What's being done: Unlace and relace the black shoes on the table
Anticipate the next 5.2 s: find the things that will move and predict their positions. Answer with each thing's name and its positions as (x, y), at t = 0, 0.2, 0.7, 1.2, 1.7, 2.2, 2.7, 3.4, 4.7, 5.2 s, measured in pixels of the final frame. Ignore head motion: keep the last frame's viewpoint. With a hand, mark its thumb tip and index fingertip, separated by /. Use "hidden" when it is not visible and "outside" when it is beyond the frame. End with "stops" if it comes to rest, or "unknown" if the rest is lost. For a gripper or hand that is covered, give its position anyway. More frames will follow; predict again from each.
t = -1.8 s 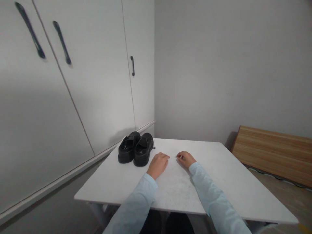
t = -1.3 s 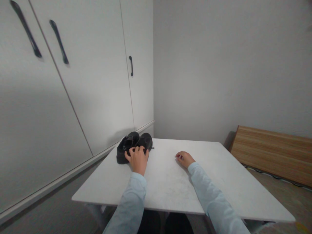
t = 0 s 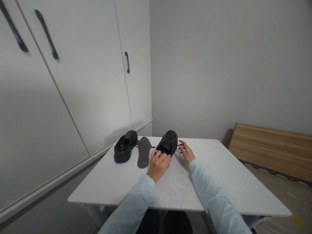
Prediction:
black leather shoe: (167, 146) (167, 147) (172, 154) (174, 156) (178, 157) (179, 157) (181, 156) stops
gray insole: (144, 152) (144, 152) (144, 152) (144, 152) (144, 144) (145, 148) (146, 146) (167, 159) stops
left hand: (170, 157)/(170, 156) (170, 159)/(171, 158) (176, 166)/(178, 161) (178, 167)/(178, 158) (153, 150)/(150, 144) (146, 158)/(144, 150) (144, 151)/(147, 147) (164, 158)/(163, 152) (153, 147)/(145, 142) (155, 151)/(158, 148)
right hand: (179, 146)/(178, 141) (178, 146)/(177, 142) (175, 151)/(177, 145) (181, 150)/(178, 142) (185, 148)/(183, 142) (187, 147)/(184, 143) (189, 146)/(187, 143) stops

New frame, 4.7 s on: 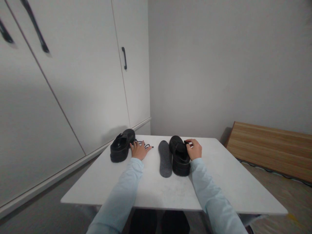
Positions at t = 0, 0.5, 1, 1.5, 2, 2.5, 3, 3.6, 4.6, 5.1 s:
black leather shoe: (180, 156) (180, 156) (180, 156) (180, 156) (180, 156) (179, 156) (178, 157) (177, 158) (182, 165) (180, 162)
gray insole: (165, 159) (165, 159) (165, 159) (165, 159) (165, 158) (165, 158) (164, 158) (159, 151) (171, 171) (167, 182)
black shoelace: (146, 146) (154, 148) (154, 156) (151, 148) stops
left hand: (151, 146)/(143, 141) (153, 150)/(156, 147) (160, 152)/(162, 145) (152, 143)/(153, 145) (164, 150)/(164, 146) (163, 148)/(165, 146) (162, 147)/(163, 146) (156, 141)/(156, 140) (170, 162)/(169, 138) (174, 153)/(170, 152)
right hand: (188, 144)/(185, 142) (188, 144)/(185, 142) (188, 145)/(185, 142) (188, 145)/(185, 142) (187, 145)/(185, 142) (187, 145)/(184, 142) (187, 145)/(184, 143) (186, 146)/(183, 143) (172, 155)/(172, 143) (175, 151)/(173, 145)

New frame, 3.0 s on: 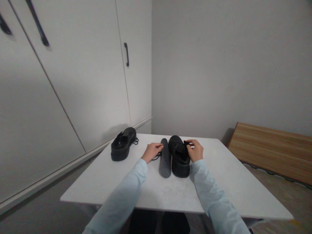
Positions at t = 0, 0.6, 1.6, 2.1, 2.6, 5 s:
black leather shoe: (179, 157) (179, 158) (183, 166) (182, 162) (180, 163) (177, 163)
gray insole: (165, 158) (160, 151) (172, 171) (168, 183) (165, 177) (181, 165)
left hand: (163, 146)/(165, 145) (157, 140)/(157, 139) (171, 162)/(171, 138) (175, 153)/(172, 152) (175, 153)/(179, 150) (182, 156)/(186, 154)
right hand: (189, 145)/(186, 142) (188, 146)/(185, 143) (174, 155)/(174, 143) (176, 151)/(175, 144) (178, 147)/(177, 146) (179, 145)/(177, 144)

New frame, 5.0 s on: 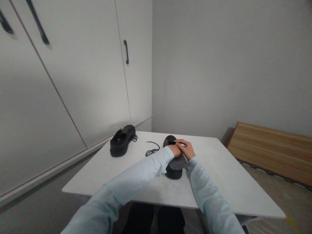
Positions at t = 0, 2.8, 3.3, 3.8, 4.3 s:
black leather shoe: (174, 161) (173, 161) (172, 160) (171, 160) (172, 152)
right hand: (176, 143)/(174, 142) (181, 149)/(173, 141) (180, 152)/(172, 141) (180, 148)/(172, 142) (179, 148)/(172, 141)

